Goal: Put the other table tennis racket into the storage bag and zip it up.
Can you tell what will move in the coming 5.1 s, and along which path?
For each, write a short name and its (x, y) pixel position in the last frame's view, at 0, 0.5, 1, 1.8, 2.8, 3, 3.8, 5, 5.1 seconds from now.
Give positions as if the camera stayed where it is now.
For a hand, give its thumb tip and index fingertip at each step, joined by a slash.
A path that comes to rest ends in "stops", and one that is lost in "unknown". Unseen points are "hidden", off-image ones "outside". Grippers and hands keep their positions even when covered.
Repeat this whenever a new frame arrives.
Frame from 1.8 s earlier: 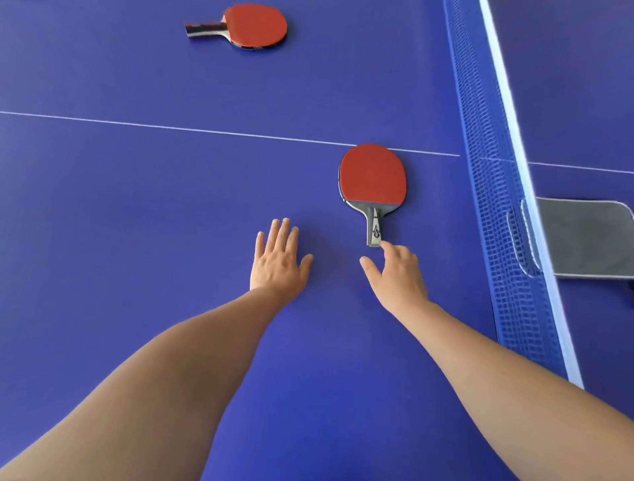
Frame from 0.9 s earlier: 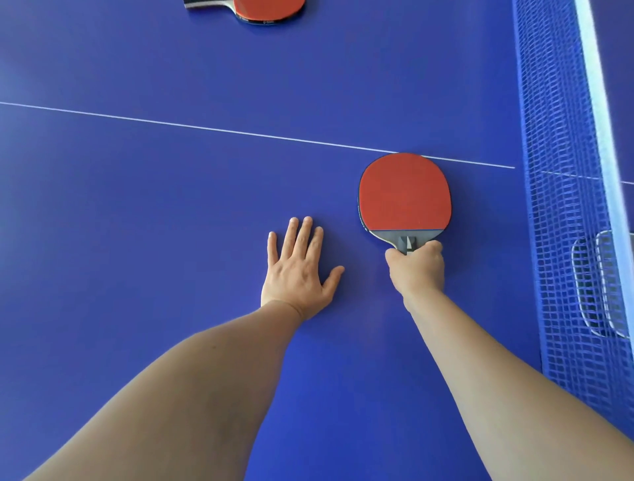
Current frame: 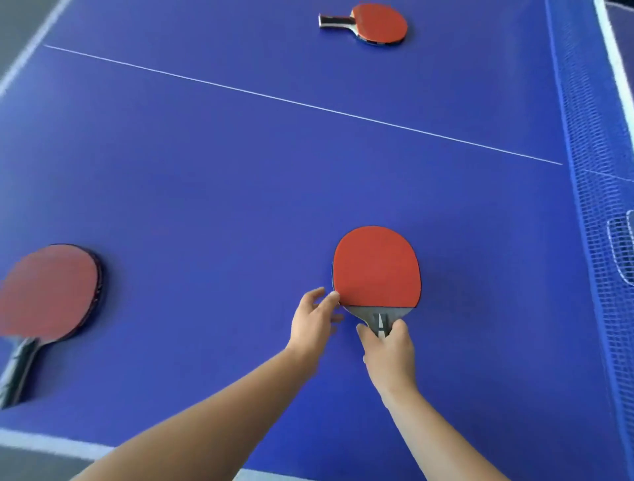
red table tennis racket: (377, 281) (16, 345) outside outside (21, 353) (102, 419) outside outside outside
red table tennis racket: (45, 307) (45, 307) (45, 307) (43, 315) (63, 340) (128, 395) hidden hidden hidden
left hand: (335, 295)/(330, 289) (34, 367)/(45, 354) outside (24, 356)/outside (48, 400)/(31, 401) (102, 455)/(85, 454) outside outside outside
right hand: (361, 326)/(374, 334) (61, 402)/(65, 409) (83, 412)/(89, 409) (94, 404)/(113, 386) outside/(197, 429) outside/(244, 473) outside outside outside

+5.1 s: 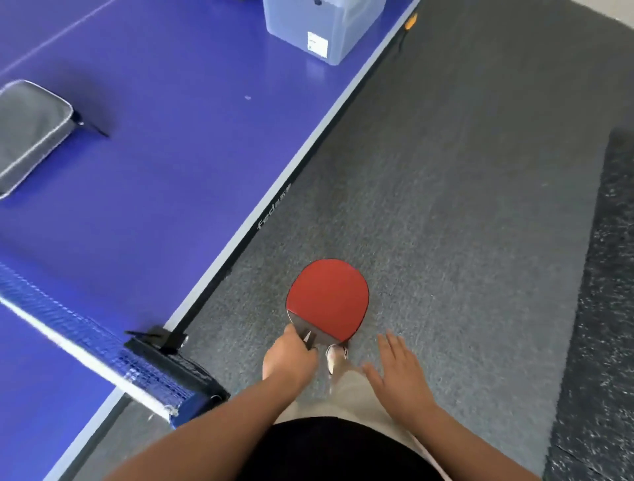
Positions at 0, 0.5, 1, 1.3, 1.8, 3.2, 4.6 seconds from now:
red table tennis racket: (326, 306) (225, 251) (138, 247) (112, 247) (106, 249) (100, 248) (100, 248)
left hand: (311, 347)/(299, 339) (248, 280)/(236, 287) (166, 263)/(159, 274) (143, 258)/(136, 269) (137, 255)/(130, 272) (210, 29)/(196, 36) outside
right hand: (369, 362)/(382, 333) (326, 247)/(324, 229) (234, 197)/(237, 191) (215, 188)/(216, 183) (202, 165)/(209, 167) outside outside

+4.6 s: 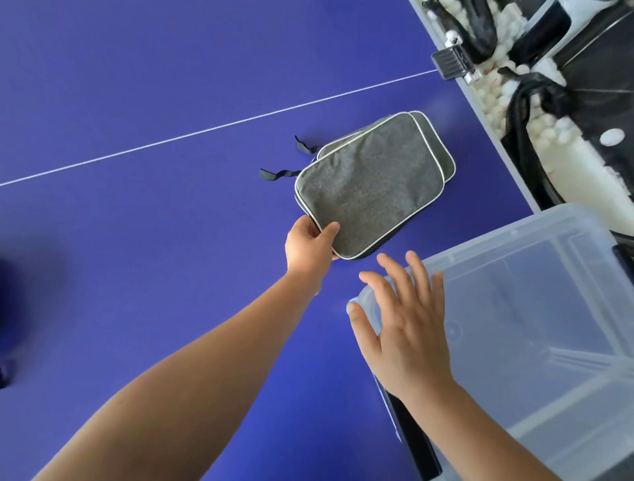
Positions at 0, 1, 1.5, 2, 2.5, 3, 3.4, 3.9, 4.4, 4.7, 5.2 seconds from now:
gray zippered racket bag: (369, 185) (187, 403) outside outside outside outside outside outside outside outside outside
left hand: (332, 226)/(328, 230) outside outside outside outside outside outside outside outside outside outside
right hand: (355, 302)/(364, 279) outside outside outside outside outside outside outside outside outside outside

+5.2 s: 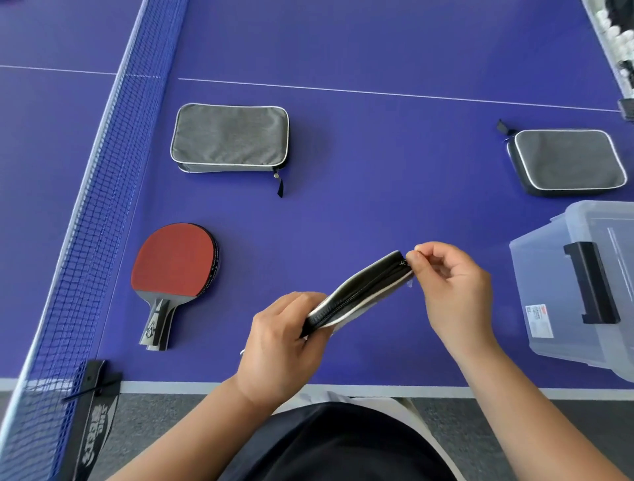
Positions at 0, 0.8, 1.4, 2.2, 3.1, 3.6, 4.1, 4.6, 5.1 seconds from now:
red table tennis racket: (171, 273) (171, 273) (171, 273) (171, 273) (171, 273) (174, 269) (277, 273) (370, 293) (367, 287)
gray zippered racket bag: (337, 307) (313, 334) (318, 322) (324, 304) (319, 299) stops
left hand: (317, 316)/(322, 309) (349, 304)/(334, 257) (289, 330)/(288, 308) (281, 304)/(271, 264) (183, 315)/(130, 298) (176, 325)/(162, 329) (277, 332)/(264, 336) (348, 293)/(320, 284) (343, 279)/(327, 269)
right hand: (415, 253)/(415, 251) (302, 330)/(323, 249) (335, 317)/(346, 282) (375, 286)/(393, 259) (312, 316)/(328, 289) (303, 337)/(325, 309) (312, 273)/(342, 258) (386, 272)/(391, 260) (381, 266)/(391, 256)

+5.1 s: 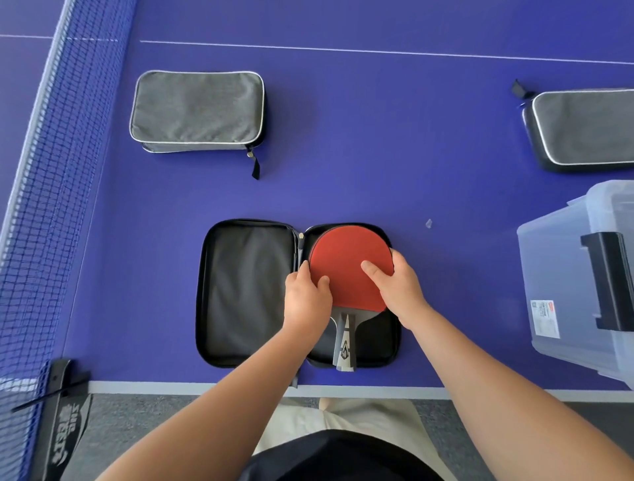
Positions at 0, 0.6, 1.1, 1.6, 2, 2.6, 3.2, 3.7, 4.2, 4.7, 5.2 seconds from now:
gray zippered racket bag: (297, 295) (297, 295) (297, 295) (297, 295) (298, 293) (353, 287) (351, 293) (355, 297) (337, 330) (323, 324) (324, 302)
left hand: (322, 273)/(307, 261) (318, 273)/(315, 281) (316, 273)/(315, 281) (270, 276)/(245, 255) (214, 315)/(200, 284) (423, 353)/(396, 290) (366, 321)/(360, 285) (293, 299)/(286, 287) (243, 309)/(252, 301) (223, 298)/(221, 292) (244, 296)/(248, 292)
right hand: (364, 259)/(378, 246) (363, 261)/(387, 244) (366, 255)/(387, 236) (341, 288)/(351, 260) (334, 308)/(337, 282) (400, 289)/(405, 268) (378, 267)/(378, 269) (351, 287)/(355, 255) (348, 345)/(348, 299) (333, 338)/(318, 295) (307, 311)/(288, 276)

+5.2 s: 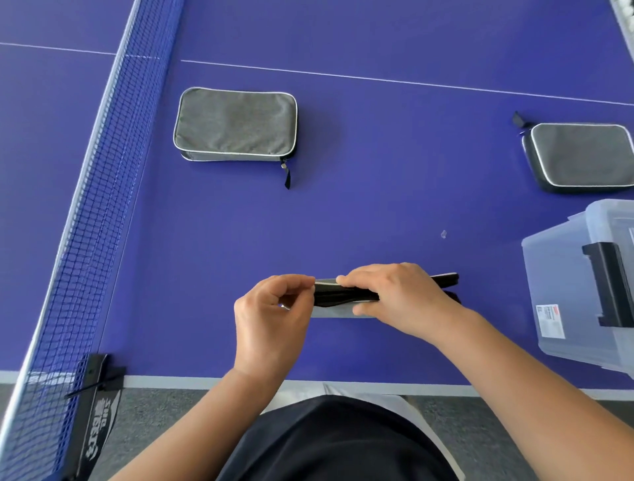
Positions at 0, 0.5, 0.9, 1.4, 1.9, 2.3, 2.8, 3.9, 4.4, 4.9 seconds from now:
gray zippered racket bag: (367, 297) (366, 296) (370, 299) (361, 290) (362, 285) (366, 285) (360, 287) (336, 286) (346, 290) (350, 269)
left hand: (305, 286)/(316, 281) (334, 280)/(343, 276) (320, 287)/(325, 263) (324, 300)/(321, 274) (385, 286)/(377, 275) (403, 293)/(389, 250) (384, 308)/(367, 253) (373, 301)/(348, 269) (372, 283)/(364, 263) (245, 287)/(247, 291)
right hand: (352, 304)/(334, 273) (338, 304)/(334, 276) (333, 285)/(331, 283) (396, 276)/(393, 280) (424, 267)/(421, 266) (403, 266)/(397, 270) (394, 276)/(392, 277) (403, 278)/(400, 283) (378, 309)/(380, 240) (369, 266)/(375, 239)

